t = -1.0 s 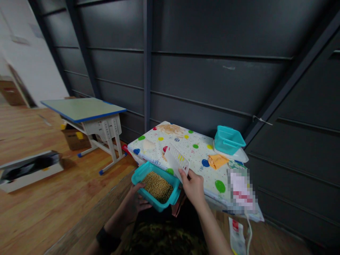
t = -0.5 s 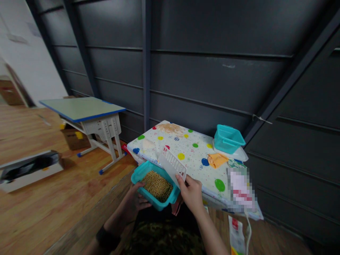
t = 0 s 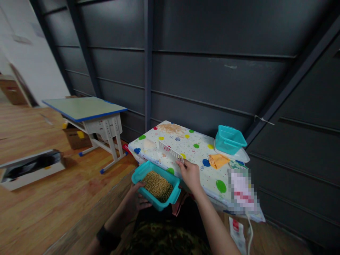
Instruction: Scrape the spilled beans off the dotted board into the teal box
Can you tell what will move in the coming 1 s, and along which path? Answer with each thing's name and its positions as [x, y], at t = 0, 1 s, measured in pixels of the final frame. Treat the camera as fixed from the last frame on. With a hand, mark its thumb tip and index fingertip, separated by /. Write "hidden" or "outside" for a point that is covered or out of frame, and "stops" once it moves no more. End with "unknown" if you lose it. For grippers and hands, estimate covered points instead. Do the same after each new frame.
white slotted plastic scraper: [171, 154] [169, 162]
right hand: [178, 159]/[178, 167] [178, 167]/[176, 173]

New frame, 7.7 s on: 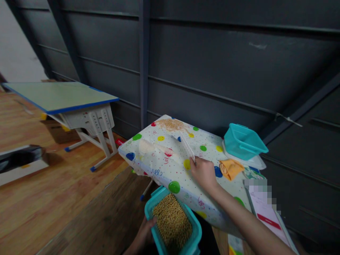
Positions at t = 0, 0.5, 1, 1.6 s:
white slotted plastic scraper: [186, 147] [160, 145] [194, 139] [162, 144]
right hand: [192, 158]/[192, 164] [166, 153]/[166, 157] [198, 152]/[199, 157] [170, 156]/[169, 159]

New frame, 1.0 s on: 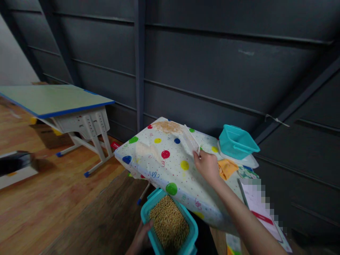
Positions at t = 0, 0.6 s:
white slotted plastic scraper: [190, 141] [159, 146]
right hand: [194, 153]/[195, 159] [166, 159]/[166, 161]

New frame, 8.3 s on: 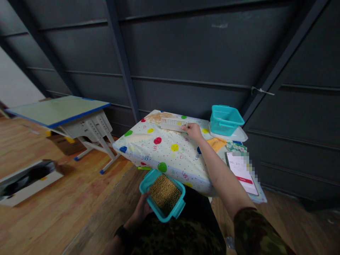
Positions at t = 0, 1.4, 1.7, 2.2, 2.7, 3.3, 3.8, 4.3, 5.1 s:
white slotted plastic scraper: [173, 125] [171, 129] [171, 130] [178, 123] [180, 126] [180, 125] [179, 128] [178, 129] [177, 131]
right hand: [182, 128]/[185, 132] [179, 129]/[184, 133] [179, 130]/[186, 134] [184, 125]/[189, 130] [185, 128]/[193, 132] stops

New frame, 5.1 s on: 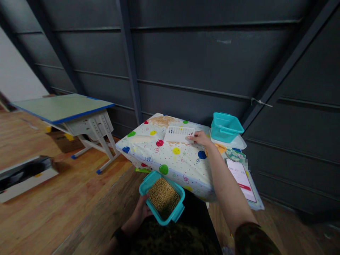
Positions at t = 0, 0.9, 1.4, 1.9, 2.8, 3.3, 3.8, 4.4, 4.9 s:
teal box filled with beans: [163, 197] [162, 196] [162, 195] [162, 196] [156, 195] [153, 189] [152, 187] stops
white slotted plastic scraper: [179, 135] [186, 138] [201, 145] [187, 144] [184, 149] [175, 157] [168, 165] [174, 153] [170, 160]
left hand: [149, 193]/[151, 189] [149, 192]/[152, 189] [150, 192]/[152, 189] [149, 192]/[152, 189] [143, 195]/[142, 193] [139, 190]/[139, 189] unknown
right hand: [185, 138]/[191, 141] [194, 142]/[199, 149] [205, 156]/[205, 159] [191, 154]/[191, 158] [189, 160]/[188, 165] [184, 167]/[182, 172] [178, 174]/[179, 187] [184, 159]/[182, 157] [175, 170]/[175, 179]

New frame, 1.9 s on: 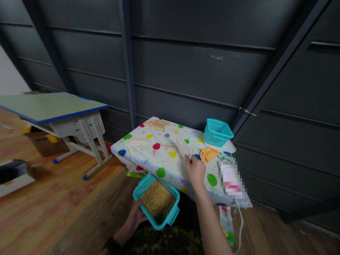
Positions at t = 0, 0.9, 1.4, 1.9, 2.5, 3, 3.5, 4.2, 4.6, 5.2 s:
teal box filled with beans: [157, 200] [151, 200] [148, 193] [148, 191] stops
white slotted plastic scraper: [183, 147] [180, 153] [172, 159] [166, 168] [171, 156] [168, 163] [171, 149] [166, 136] [165, 141] [168, 148]
left hand: [144, 197]/[146, 194] [137, 200]/[136, 199] [134, 195]/[134, 194] unknown
right hand: [187, 157]/[187, 161] [185, 163]/[184, 168] [181, 170]/[178, 174] [176, 176]/[177, 189] [181, 162]/[178, 160] [174, 172]/[173, 182] [176, 157]/[175, 161] [173, 142]/[176, 149] [173, 144]/[179, 150] [175, 152]/[178, 158]

